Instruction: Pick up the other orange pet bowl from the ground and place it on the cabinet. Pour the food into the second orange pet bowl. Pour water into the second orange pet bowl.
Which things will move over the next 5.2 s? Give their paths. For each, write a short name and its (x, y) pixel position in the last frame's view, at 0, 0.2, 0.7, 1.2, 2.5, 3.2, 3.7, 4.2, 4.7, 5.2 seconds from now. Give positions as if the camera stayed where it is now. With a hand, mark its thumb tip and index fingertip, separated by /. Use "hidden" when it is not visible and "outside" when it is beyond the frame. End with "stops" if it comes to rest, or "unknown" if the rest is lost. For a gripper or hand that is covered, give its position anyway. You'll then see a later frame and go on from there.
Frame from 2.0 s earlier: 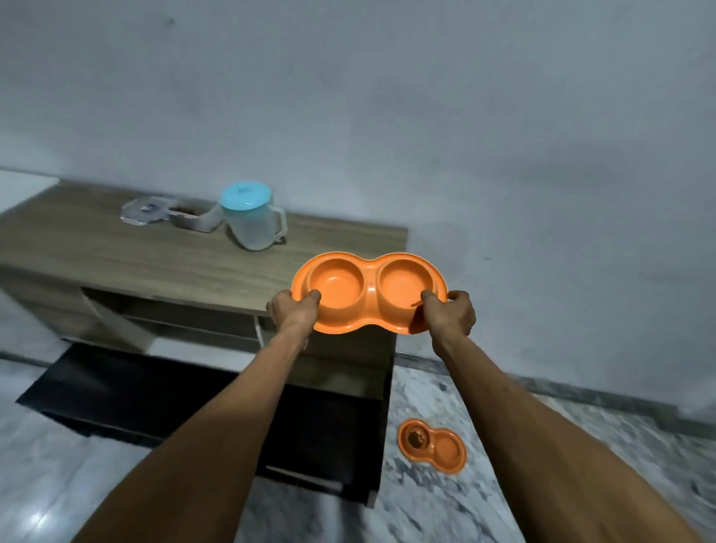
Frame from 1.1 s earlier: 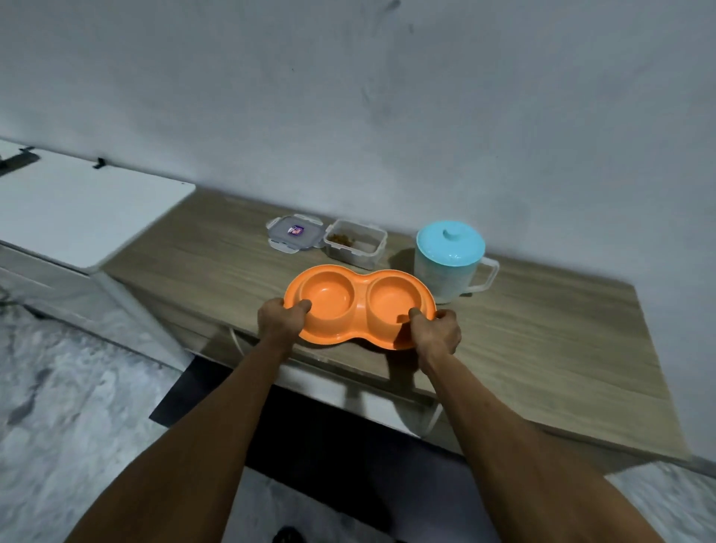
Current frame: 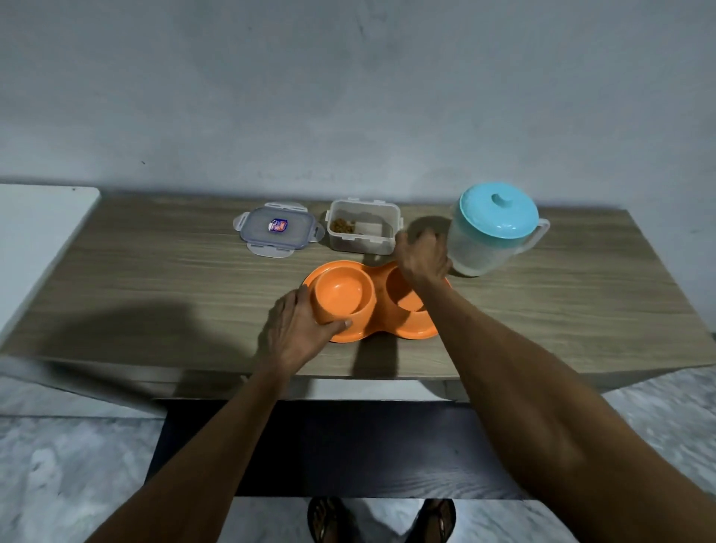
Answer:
clear plastic food container: (364, 226) (363, 226) (364, 223) (360, 246) (344, 275) (366, 227) (358, 222) stops
left hand: (351, 323)/(309, 289) (343, 337)/(306, 290) (343, 334)/(306, 284) (343, 335)/(308, 288) (339, 334)/(308, 288) (342, 335)/(309, 292) (340, 333)/(307, 286) (342, 334)/(307, 287) (416, 319)/(380, 268) (421, 318)/(384, 271)
right hand: (402, 230)/(415, 238) (387, 224)/(399, 236) (389, 223)/(394, 225) (386, 258)/(399, 257) (372, 305)/(374, 294) (381, 242)/(399, 236) (384, 222)/(391, 227) (403, 231)/(403, 237) (507, 265)/(497, 272) (532, 206)/(516, 220)

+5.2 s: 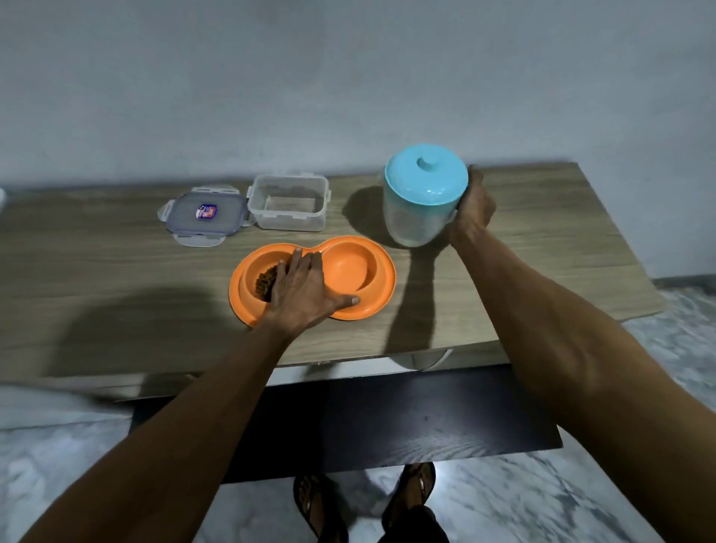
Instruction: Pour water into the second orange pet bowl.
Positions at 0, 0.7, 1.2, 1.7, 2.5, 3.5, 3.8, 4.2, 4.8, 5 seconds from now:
water pitcher with blue lid: (423, 196) (403, 205) (397, 223) (395, 228) (398, 224) (397, 221) (396, 222) (396, 222) (418, 212) (418, 200)
right hand: (463, 167)/(452, 184) (436, 158)/(447, 179) (412, 172)/(427, 191) (408, 174)/(426, 196) (409, 171)/(427, 192) (408, 166)/(424, 187) (408, 166)/(424, 186) (406, 167)/(422, 187) (454, 172)/(462, 193) (455, 169)/(462, 186)

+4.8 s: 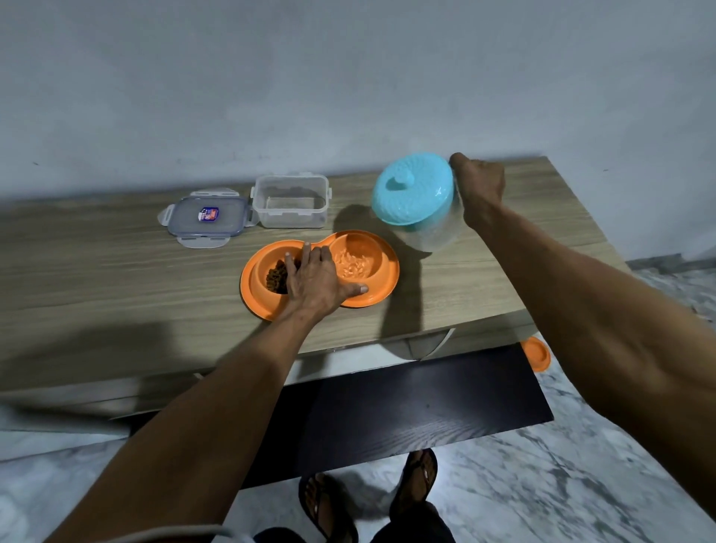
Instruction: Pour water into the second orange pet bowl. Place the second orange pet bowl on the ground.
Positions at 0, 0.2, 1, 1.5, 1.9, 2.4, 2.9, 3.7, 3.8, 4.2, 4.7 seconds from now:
orange double pet bowl: (323, 274) (323, 274) (323, 274) (323, 274) (322, 274) (326, 282) (414, 296) outside outside outside (699, 261)
water pitcher with blue lid: (418, 202) (416, 191) (405, 189) stops
left hand: (366, 286)/(322, 246) (366, 285)/(323, 244) (366, 285)/(324, 244) (357, 273)/(312, 235) (271, 273)/(230, 280) (274, 283)/(255, 298) (369, 302)/(352, 315) outside outside outside outside/(714, 262)
right hand: (451, 163)/(460, 181) (450, 161)/(457, 176) (436, 170)/(438, 179) (460, 203)/(442, 215) (383, 243)/(404, 252) (375, 273)/(402, 269) (482, 296)/(508, 291) outside outside outside outside

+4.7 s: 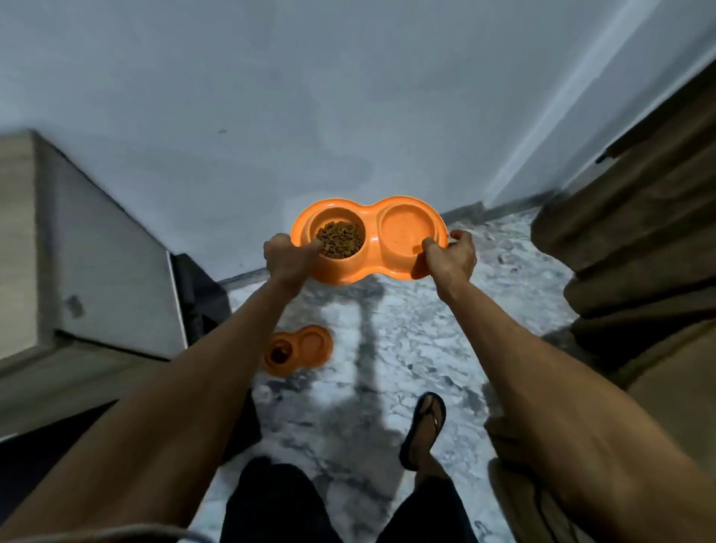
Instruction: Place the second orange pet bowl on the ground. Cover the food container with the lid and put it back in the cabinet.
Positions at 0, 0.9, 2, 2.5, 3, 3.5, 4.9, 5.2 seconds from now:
orange double pet bowl: (370, 240) (377, 322) (375, 327) (368, 338) stops
left hand: (322, 240)/(306, 259) (356, 330)/(351, 336) (355, 332)/(337, 336) (325, 307)/(309, 315) (18, 412)/outside outside outside outside
right hand: (425, 240)/(449, 233) (400, 319)/(411, 314) (398, 320)/(410, 317) (374, 269)/(385, 267) (122, 331)/(164, 303) outside outside outside

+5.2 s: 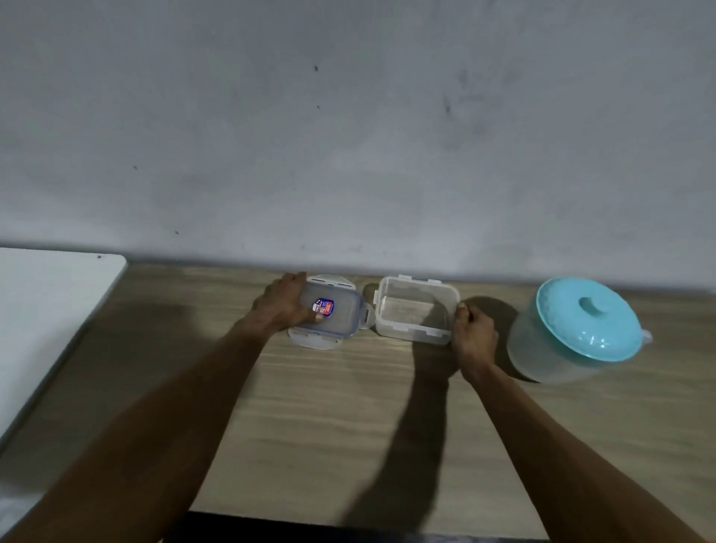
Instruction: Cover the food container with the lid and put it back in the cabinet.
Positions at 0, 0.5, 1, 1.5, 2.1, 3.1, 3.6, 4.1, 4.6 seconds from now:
clear plastic food container: (416, 310) (416, 310) (418, 319) (421, 320) (418, 319) (406, 320) (418, 319) (416, 318) (423, 349)
clip-on container lid with sticker: (326, 309) (319, 297) (392, 275) (413, 296) (416, 298) (405, 299) (417, 300) (417, 297) (422, 319)
left hand: (327, 319)/(305, 279) (288, 277)/(287, 275) (359, 253)/(366, 251) (390, 270)/(394, 270) (408, 291)/(371, 277) (400, 301)/(379, 292) (403, 301)/(370, 282) (392, 299)/(385, 301) (391, 329)/(383, 331)
right hand: (466, 307)/(454, 316) (466, 307)/(453, 312) (464, 307)/(456, 307) (470, 316)/(455, 315) (443, 321)/(473, 287) (407, 346)/(410, 267) (447, 311)/(451, 311) (448, 309)/(448, 313) (463, 341)/(461, 338)

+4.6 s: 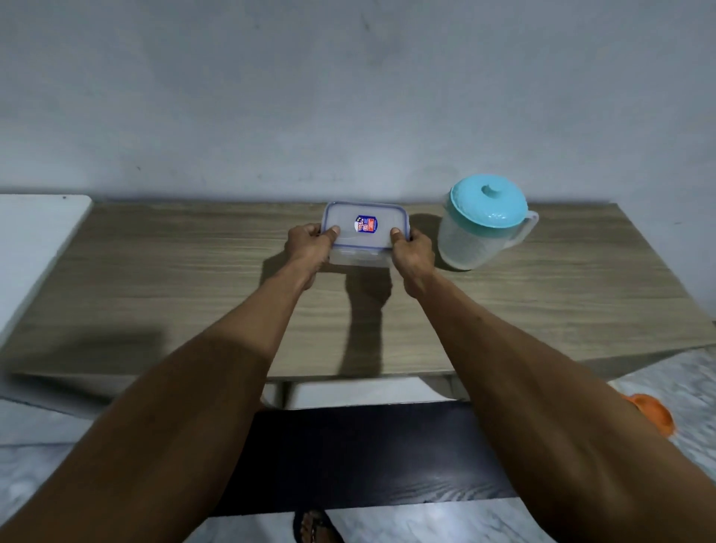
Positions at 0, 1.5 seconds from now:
clear plastic food container: (365, 242) (320, 375)
clip-on container lid with sticker: (366, 225) (320, 359)
left hand: (337, 226)/(332, 233) (294, 381)/(281, 370)
right hand: (396, 230)/(397, 234) (347, 364)/(352, 355)

